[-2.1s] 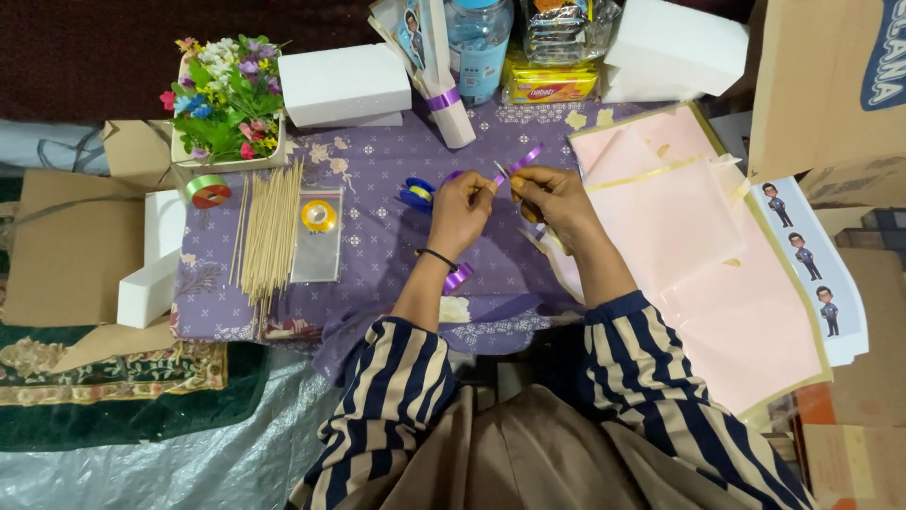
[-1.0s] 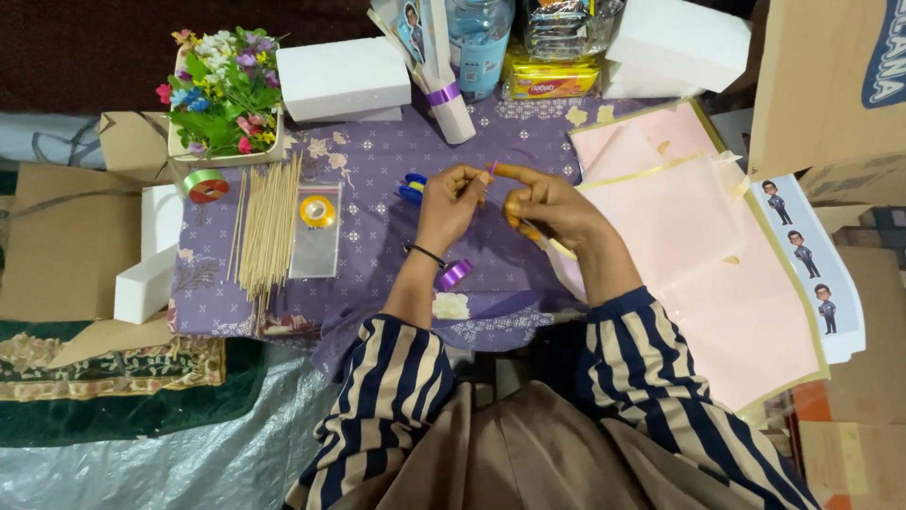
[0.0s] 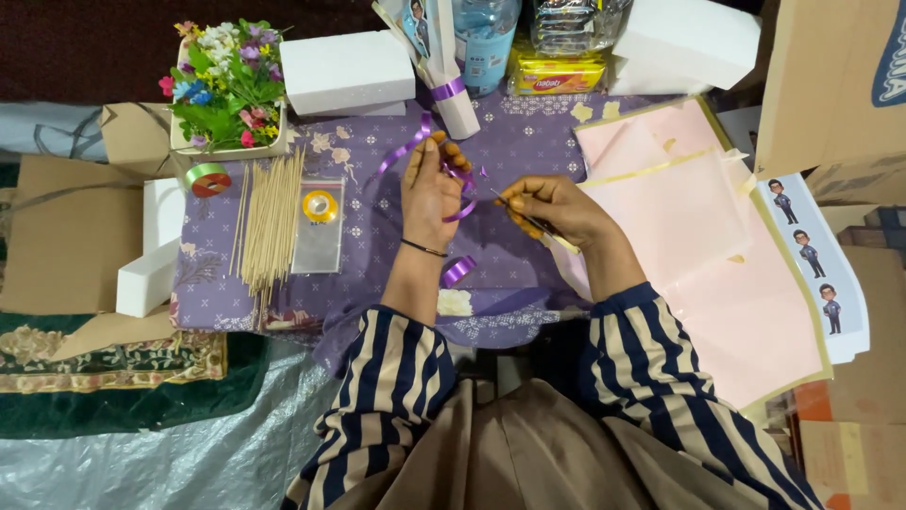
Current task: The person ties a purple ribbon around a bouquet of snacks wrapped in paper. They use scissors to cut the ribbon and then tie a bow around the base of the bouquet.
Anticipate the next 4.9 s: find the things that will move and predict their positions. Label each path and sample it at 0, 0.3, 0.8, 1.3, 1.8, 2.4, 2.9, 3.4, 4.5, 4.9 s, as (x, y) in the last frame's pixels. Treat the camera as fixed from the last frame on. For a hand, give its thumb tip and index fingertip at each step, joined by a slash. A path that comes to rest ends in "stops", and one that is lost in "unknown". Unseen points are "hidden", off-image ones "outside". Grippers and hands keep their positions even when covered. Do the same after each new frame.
purple ribbon strip: (444, 166) (447, 180) (459, 167) (466, 166) (485, 165) (495, 161) (460, 158) (499, 178) (493, 187) (491, 193)
yellow-handled scissors: (535, 222) (524, 226) (523, 212) (512, 211) (525, 205) (546, 195) (605, 176) (538, 217) (575, 205) (575, 205)
left hand: (428, 145)/(440, 137) (410, 150)/(419, 139) (452, 154)/(458, 142) (452, 157)/(456, 144) (473, 160)/(478, 148) (483, 165)/(491, 152) (457, 155)/(462, 138) (493, 188)/(498, 180) stops
right hand: (517, 201)/(509, 197) (503, 214)/(492, 176) (510, 177)/(503, 159) (500, 180)/(496, 174) (511, 172)/(509, 160) (535, 160)/(535, 150) (612, 133)/(609, 123) (519, 188)/(509, 171) (512, 192)/(498, 165) (509, 185)/(501, 176)

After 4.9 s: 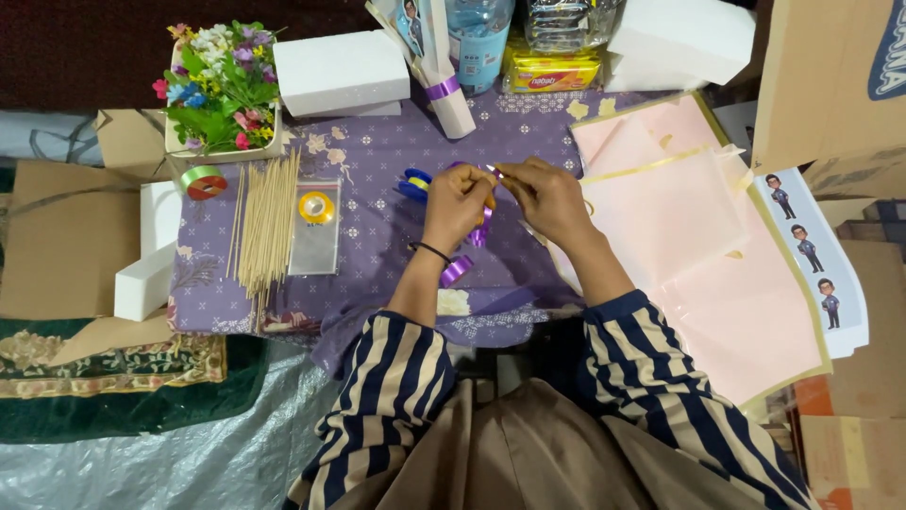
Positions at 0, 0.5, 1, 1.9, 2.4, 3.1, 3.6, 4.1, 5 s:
purple ribbon strip: (487, 191) (486, 195) (483, 204) (479, 209) (482, 159) (499, 154) (533, 128) (518, 117) (534, 96)
paper-wrapped snack bouquet: (428, 55) (428, 55) (428, 55) (428, 55) (428, 55) (428, 55) (445, 32) (450, 29) (494, 34)
left hand: (486, 185)/(495, 185) (488, 187)/(497, 187) (489, 184)/(496, 185) (495, 197)/(496, 199) (472, 160)/(477, 158) (452, 116)/(428, 107) (470, 110)/(445, 89) (478, 112)/(452, 87) (478, 124)/(465, 90)
right hand: (505, 182)/(497, 174) (506, 185)/(496, 173) (509, 191)/(496, 178) (504, 190)/(493, 180) (560, 197)/(561, 185) (519, 145)/(511, 131) (553, 114)/(557, 107) (532, 112)/(530, 104) (549, 82)/(545, 76)

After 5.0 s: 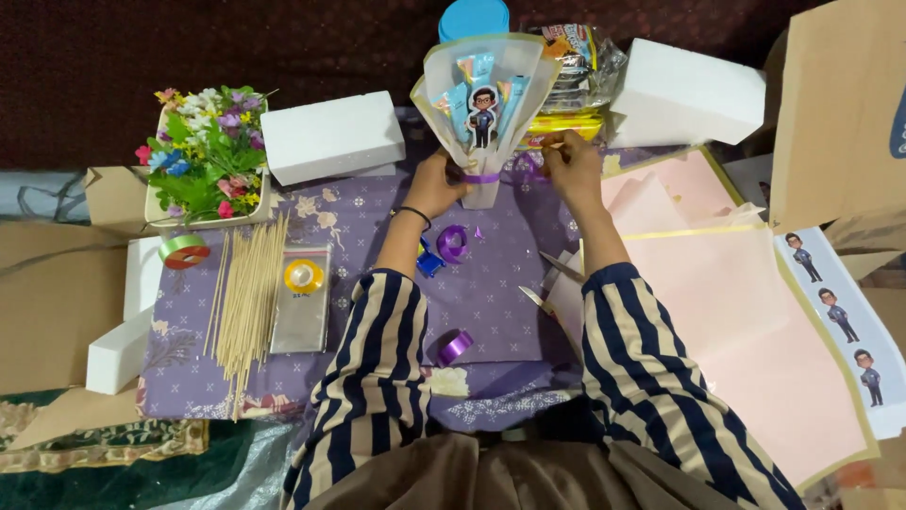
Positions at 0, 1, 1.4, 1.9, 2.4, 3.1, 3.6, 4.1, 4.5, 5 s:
purple ribbon strip: (531, 166) (513, 165) (513, 161) (498, 163) (486, 168) (482, 159) (483, 166) (476, 167) (488, 156) (487, 165)
paper-wrapped snack bouquet: (483, 125) (485, 119) (476, 111) (470, 112) (476, 110) (485, 108) (480, 111) (465, 108) (465, 106) (481, 110)
left hand: (472, 193)/(458, 157) (474, 190)/(465, 151) (468, 182)/(455, 146) (463, 181)/(452, 166) (463, 173)/(454, 158) (456, 170)/(454, 169) (454, 181)/(458, 171) (452, 173)/(459, 170) (471, 170)/(477, 170) (473, 179)/(471, 181)
right hand: (547, 152)/(542, 146) (510, 151)/(509, 144) (529, 158)/(526, 150) (512, 176)/(510, 163) (494, 175)/(504, 165) (487, 165)/(513, 153) (494, 170)/(510, 160) (473, 184)/(476, 177) (495, 179)/(488, 180) (489, 188)/(492, 182)

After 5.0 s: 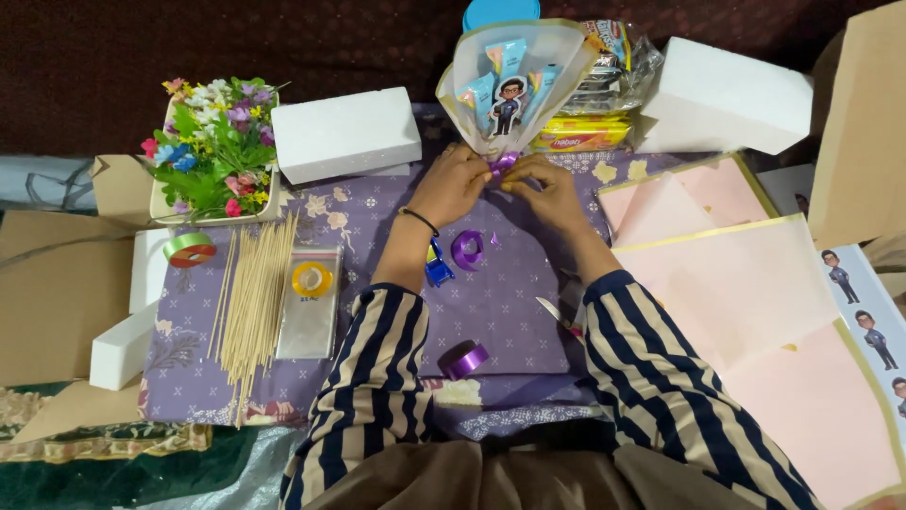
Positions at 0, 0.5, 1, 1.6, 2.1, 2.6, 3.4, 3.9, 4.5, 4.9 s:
left hand: (487, 179)/(485, 180) (483, 173)/(490, 172) (483, 179)/(485, 178) (479, 181)/(481, 174) (495, 193)/(493, 180) (477, 182)/(476, 180) (469, 181)/(467, 178) (481, 172)/(472, 162) (482, 174)/(477, 167) (479, 177)/(478, 171)
right hand: (504, 188)/(507, 182) (507, 190)/(507, 189) (505, 173)/(501, 172) (506, 186)/(503, 179) (508, 180)/(502, 179) (525, 174)/(526, 158) (557, 173)/(544, 158) (555, 161)/(547, 146) (530, 169)/(526, 155) (534, 165)/(537, 152)

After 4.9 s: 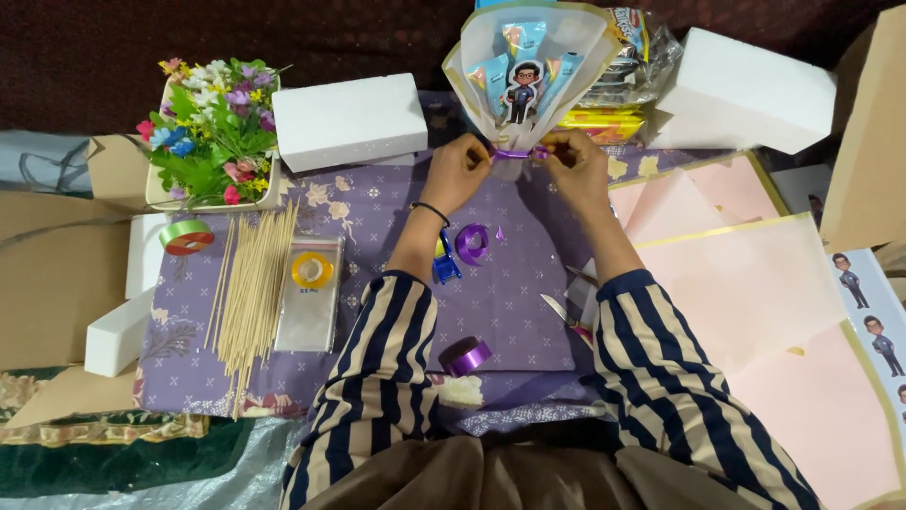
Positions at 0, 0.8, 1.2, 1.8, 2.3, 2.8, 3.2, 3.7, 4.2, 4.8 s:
purple ribbon strip: (524, 153) (511, 160) (509, 161) (537, 152) (606, 141) (591, 147) (553, 207) (517, 250) (534, 277) (535, 269)
paper-wrapped snack bouquet: (522, 93) (524, 96) (513, 97) (515, 97) (517, 97) (507, 127) stops
left hand: (485, 167)/(485, 162) (509, 175)/(494, 128) (499, 177)/(483, 129) (488, 171)/(478, 124) (491, 176)/(479, 126) (456, 172)/(450, 181) (529, 211)/(540, 231) (491, 238)/(493, 230) (512, 255)/(506, 266) (529, 281)/(533, 247)
right hand: (542, 157)/(546, 143) (521, 163)/(523, 162) (528, 158)/(526, 157) (550, 156)/(555, 144) (634, 132)/(626, 125) (636, 132)/(625, 113) (567, 194)/(567, 179) (557, 258)/(560, 252) (550, 275)/(546, 255) (546, 269)/(546, 254)

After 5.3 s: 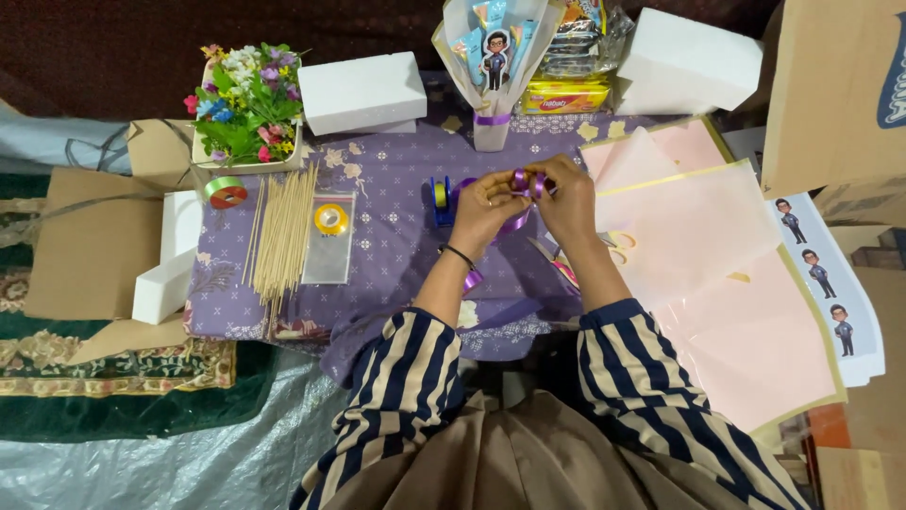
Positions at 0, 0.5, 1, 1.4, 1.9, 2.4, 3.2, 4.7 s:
purple ribbon strip: (525, 184) (519, 182) (505, 186) (504, 191) (506, 188) (508, 185) (489, 182) (500, 186)
left hand: (529, 205)/(519, 176) (520, 189)/(517, 172) (498, 181)/(496, 173) (496, 187)/(501, 176) (503, 192)/(503, 180) (502, 190)/(502, 182) (489, 173)/(488, 170) (501, 179)/(499, 176)
right hand: (532, 178)/(524, 170) (524, 182)/(523, 173) (525, 207)/(520, 183) (535, 169)/(523, 171) (512, 194)/(512, 181) (515, 192)/(512, 180) (516, 186)/(513, 187) (510, 177)/(514, 171)

